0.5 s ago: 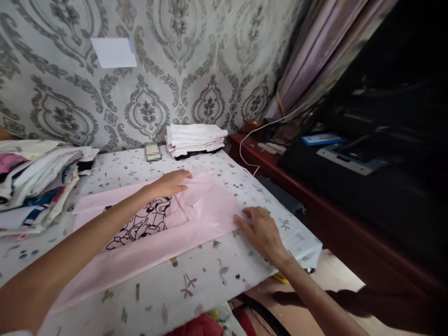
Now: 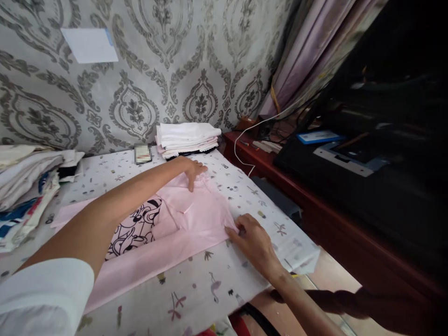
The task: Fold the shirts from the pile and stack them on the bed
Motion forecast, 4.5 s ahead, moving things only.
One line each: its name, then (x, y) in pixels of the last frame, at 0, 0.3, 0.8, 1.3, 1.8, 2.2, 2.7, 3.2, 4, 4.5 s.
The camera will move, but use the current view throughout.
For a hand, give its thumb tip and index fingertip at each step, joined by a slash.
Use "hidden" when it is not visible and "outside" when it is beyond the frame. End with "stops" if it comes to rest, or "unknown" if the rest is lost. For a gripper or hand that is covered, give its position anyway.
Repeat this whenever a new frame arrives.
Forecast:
light pink cartoon-print shirt: (158, 233) (156, 236) (151, 237) (140, 233) (115, 240) (109, 245) (119, 240) (119, 242) (133, 232) (85, 249)
left hand: (189, 191)/(208, 169) (190, 191)/(202, 178) (189, 185)/(197, 179) (174, 173)/(179, 171) (111, 194)/(122, 196) (138, 186)/(146, 176) (152, 186)/(155, 176) (149, 188)/(160, 189) (147, 168)/(155, 169) (52, 213)/(54, 211)
right hand: (228, 226)/(237, 233) (224, 221)/(234, 226) (216, 221)/(220, 222) (192, 231)/(199, 228) (127, 287)/(116, 294) (125, 262)/(121, 248) (143, 273)/(133, 252) (168, 243)/(178, 250) (169, 228)/(182, 235) (35, 327)/outside

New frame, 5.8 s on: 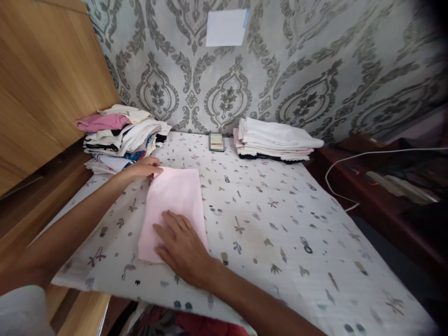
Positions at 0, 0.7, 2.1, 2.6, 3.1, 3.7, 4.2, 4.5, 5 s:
light pink cartoon-print shirt: (174, 207) (171, 213) (258, 184) (284, 125) (285, 130) stops
cream shirt with lettering: (130, 113) (130, 113) (130, 113) (130, 113) (130, 113) (135, 115) (160, 96) (243, 196) (285, 192)
left hand: (166, 173)/(158, 171) (173, 175)/(171, 170) (220, 169)/(218, 163) (260, 121)/(254, 115) (236, 141)/(237, 137) (132, 118)/(132, 117) (155, 68)/(157, 73) (247, 121)/(244, 126) (209, 202)/(214, 195)
right hand: (156, 248)/(154, 229) (182, 231)/(183, 211) (291, 189)/(286, 186) (312, 122)/(313, 122) (273, 131)/(269, 130) (262, 186)/(254, 186) (257, 181)/(254, 167) (230, 147)/(226, 141) (392, 142)/(363, 137)

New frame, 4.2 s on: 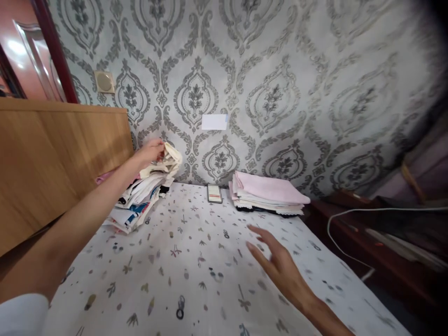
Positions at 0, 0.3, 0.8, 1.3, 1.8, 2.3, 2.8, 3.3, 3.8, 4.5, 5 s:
cream shirt with lettering: (167, 161) (237, 258) (271, 257) (205, 275) (205, 284) (206, 284) (203, 262) (205, 266) (209, 268) (211, 267) (208, 286)
left hand: (166, 148)/(167, 150) (230, 192)/(228, 195) (205, 264)/(210, 256) (171, 220)/(165, 218) (163, 284)/(150, 281) (179, 239)/(182, 241) unknown
right hand: (248, 242)/(245, 226) (219, 212)/(216, 204) (311, 228)/(299, 220) (250, 236)/(250, 236) (255, 302)/(255, 285) (253, 253)/(246, 252) (244, 213)/(243, 216) (261, 290)/(267, 308) (275, 304)/(286, 318) (285, 305)/(282, 287) outside/(281, 326)

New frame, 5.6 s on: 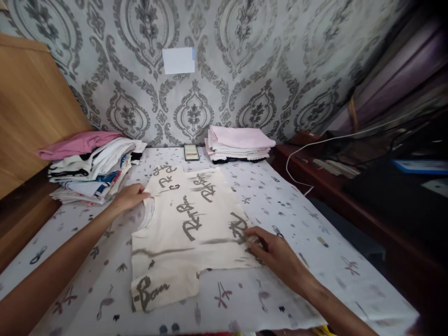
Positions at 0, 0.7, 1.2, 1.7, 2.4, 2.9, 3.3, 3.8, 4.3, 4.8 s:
cream shirt with lettering: (188, 224) (190, 227) (191, 222) (190, 217) (188, 216) (187, 212) (191, 209) (191, 207) (190, 208) (189, 219)
left hand: (148, 192)/(141, 195) (160, 172)/(155, 171) (161, 162)/(162, 160) (167, 199)/(169, 191) (167, 243)/(171, 233) unknown
right hand: (248, 238)/(242, 235) (216, 172)/(218, 170) (223, 167)/(222, 162) (229, 195)/(226, 188) (239, 253)/(227, 242) (217, 259)/(205, 243) (177, 235)/(172, 241) (187, 215)/(186, 224) (242, 248)/(233, 241) (252, 261)/(244, 265)

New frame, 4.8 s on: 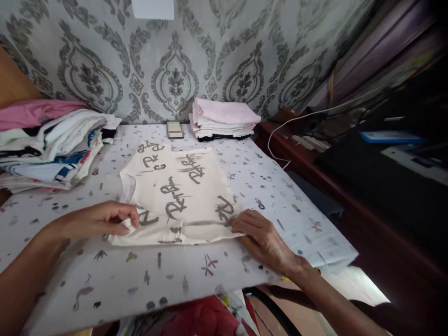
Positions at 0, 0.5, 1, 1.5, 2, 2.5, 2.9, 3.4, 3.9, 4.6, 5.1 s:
cream shirt with lettering: (175, 198) (179, 197) (182, 204) (183, 206) (182, 205) (184, 207) (182, 206) (181, 203) (181, 204) (179, 204) (176, 195)
left hand: (133, 229)/(135, 230) (166, 187)/(168, 177) (144, 161)/(143, 157) (144, 144)/(140, 143) (137, 156)/(132, 155) (127, 191)/(139, 187) (128, 178)/(136, 178) (153, 173)/(154, 165) (153, 176)/(153, 165) (140, 240)/(137, 242) (137, 201)/(137, 196)
right hand: (238, 230)/(231, 235) (178, 204)/(175, 184) (215, 157)/(214, 154) (207, 149)/(206, 150) (216, 157)/(214, 158) (217, 173)/(213, 175) (219, 173)/(212, 174) (215, 166)/(204, 161) (209, 167)/(210, 157) (243, 244)/(233, 242) (233, 198)/(234, 197)

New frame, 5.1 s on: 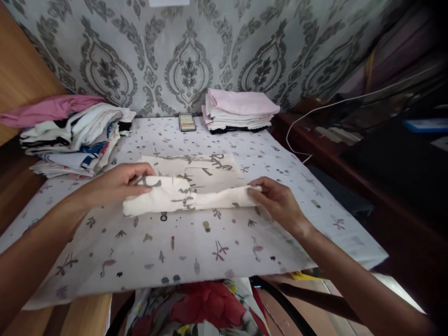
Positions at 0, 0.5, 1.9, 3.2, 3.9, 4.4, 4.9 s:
left hand: (154, 188)/(153, 184) (159, 176)/(162, 171) (177, 195)/(167, 174) (181, 183)/(176, 167) (181, 183)/(176, 166) (183, 182)/(177, 167) (166, 174)/(154, 161)
right hand: (247, 189)/(247, 189) (240, 189)/(239, 180) (175, 199)/(176, 179) (236, 152)/(230, 153) (200, 167)/(200, 155) (211, 170)/(213, 155) (203, 174)/(204, 162)

